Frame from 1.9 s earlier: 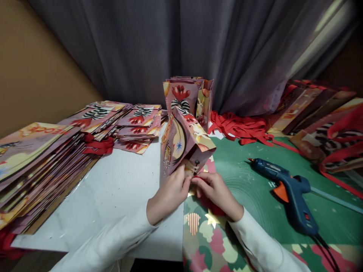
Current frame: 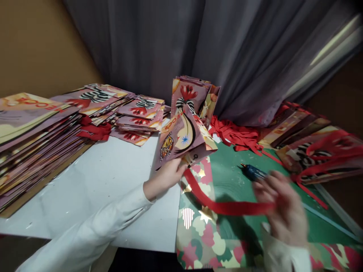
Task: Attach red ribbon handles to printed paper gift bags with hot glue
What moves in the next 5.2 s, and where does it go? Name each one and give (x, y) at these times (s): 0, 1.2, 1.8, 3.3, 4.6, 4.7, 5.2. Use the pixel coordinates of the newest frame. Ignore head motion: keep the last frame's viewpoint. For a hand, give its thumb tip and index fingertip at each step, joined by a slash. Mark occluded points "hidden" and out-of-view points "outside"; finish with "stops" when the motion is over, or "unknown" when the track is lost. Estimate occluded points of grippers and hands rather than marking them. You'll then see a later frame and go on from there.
butterfly-print paper gift bag: (183, 140) (185, 141) (184, 144) (182, 143) (186, 144) (186, 145) (186, 149)
red ribbon handle: (227, 208) (208, 202) (207, 201) (203, 199) (203, 199) (203, 200) (201, 205)
left hand: (186, 163)/(185, 168) (195, 168)/(190, 166) (199, 170)/(189, 169) (196, 169)/(192, 167) (194, 171)/(192, 170) (194, 171)/(194, 170) (184, 180)/(184, 171)
right hand: (256, 175)/(251, 179) (202, 166)/(203, 180) (202, 168)/(206, 184) (201, 169)/(200, 179) (199, 170)/(198, 175) (198, 170)/(197, 178) (203, 169)/(201, 179)

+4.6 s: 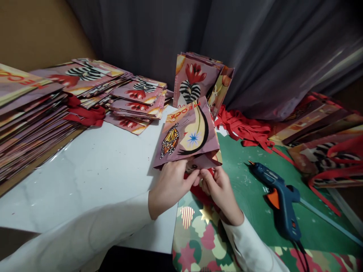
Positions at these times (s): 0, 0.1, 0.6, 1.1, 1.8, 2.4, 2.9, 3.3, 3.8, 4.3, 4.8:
butterfly-print paper gift bag: (189, 136) (189, 137) (189, 142) (195, 146) (198, 146) (203, 146) (204, 145) (205, 145) (209, 144) (206, 145) (205, 144)
red ribbon handle: (204, 198) (204, 199) (202, 203) (217, 222) (217, 222) (217, 222) (217, 222) (224, 212) (192, 213) (195, 215) (208, 216)
left hand: (197, 168)/(195, 166) (197, 168)/(196, 167) (184, 175)/(185, 165) (184, 187)/(189, 184) (171, 189)/(189, 187) (175, 188)/(195, 182) (180, 192)/(199, 182) (179, 192)/(199, 181) stops
right hand: (203, 168)/(201, 172) (202, 168)/(200, 176) (207, 167)/(204, 177) (213, 166)/(203, 154) (215, 165)/(206, 154) (189, 217)/(187, 197) (186, 219)/(184, 204) (199, 218)/(196, 197) (210, 211)/(208, 189) (210, 204)/(210, 186) (210, 197)/(211, 181)

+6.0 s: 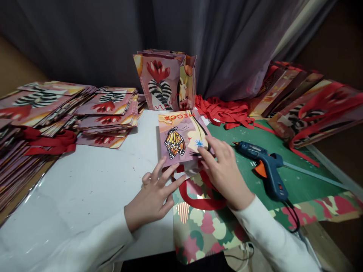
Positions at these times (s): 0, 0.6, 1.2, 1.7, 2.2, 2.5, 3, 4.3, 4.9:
blue hot glue gun: (267, 162) (267, 162) (267, 162) (267, 162) (289, 156) (288, 178) (218, 167) (206, 172) (215, 170)
left hand: (168, 192)/(187, 177) (164, 187)/(184, 175) (161, 191)/(183, 183) (162, 187)/(182, 179) (164, 186)/(180, 178) (164, 188)/(182, 179) (163, 190)/(182, 179) (155, 194)/(180, 180) (156, 195)/(179, 180)
right hand: (205, 162)/(197, 150) (189, 163)/(186, 159) (199, 166)/(194, 161) (260, 169)/(274, 171) (280, 179)/(278, 177) (267, 197)/(267, 198) (230, 178)/(216, 164) (215, 178)/(213, 177) (221, 175)/(220, 175)

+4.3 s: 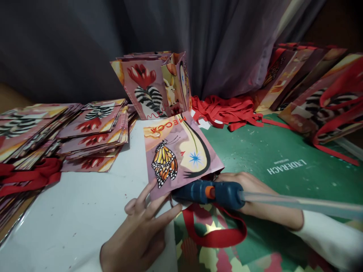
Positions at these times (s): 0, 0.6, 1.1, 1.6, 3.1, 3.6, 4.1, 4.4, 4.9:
butterfly-print paper gift bag: (179, 154) (180, 153) (178, 152) (173, 157) (168, 158) (176, 154) stops
blue hot glue gun: (213, 193) (221, 192) (232, 188) hidden hidden (215, 194) (211, 200) (212, 198) (207, 194)
left hand: (153, 228)/(182, 206) (154, 230)/(181, 207) (161, 231)/(183, 209) (165, 233)/(183, 211) (164, 235)/(185, 212) (158, 230)/(184, 212) (156, 230)/(183, 212) (156, 228)/(183, 211) (151, 226)/(180, 211)
right hand: (225, 201)/(222, 199) (234, 197)/(232, 196) (255, 192)/(253, 193) unknown

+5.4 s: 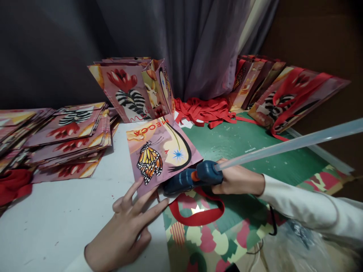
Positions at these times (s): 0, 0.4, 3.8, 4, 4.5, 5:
butterfly-print paper gift bag: (161, 153) (163, 153) (150, 157) (149, 157) (147, 156) (150, 156)
blue hot glue gun: (194, 178) (199, 175) hidden hidden hidden (203, 173)
left hand: (140, 220)/(169, 201) (141, 221)/(169, 201) (156, 227)/(172, 203) (156, 226)/(171, 201) (153, 225)/(171, 199) (151, 224)/(170, 198)
right hand: (214, 190)/(203, 180) (220, 185)/(214, 181) unknown

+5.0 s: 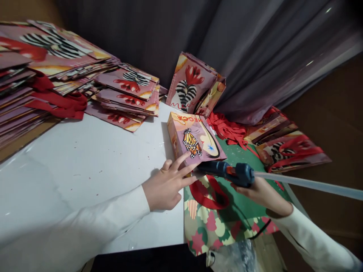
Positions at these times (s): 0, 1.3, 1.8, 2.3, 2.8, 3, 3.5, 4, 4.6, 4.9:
butterfly-print paper gift bag: (195, 141) (198, 141) (199, 141) (200, 140) (198, 140) (201, 139) (201, 141) (204, 141) (195, 141) (195, 141)
blue hot glue gun: (228, 172) hidden (260, 176) stops
left hand: (177, 190)/(197, 178) (182, 180)/(197, 176) (191, 173)/(189, 145) (191, 170)/(187, 145) (190, 169)/(187, 146) (191, 167)/(187, 145) (188, 161)/(188, 146) (194, 174)/(205, 169) (208, 184)/(207, 168) (206, 183)/(205, 167)

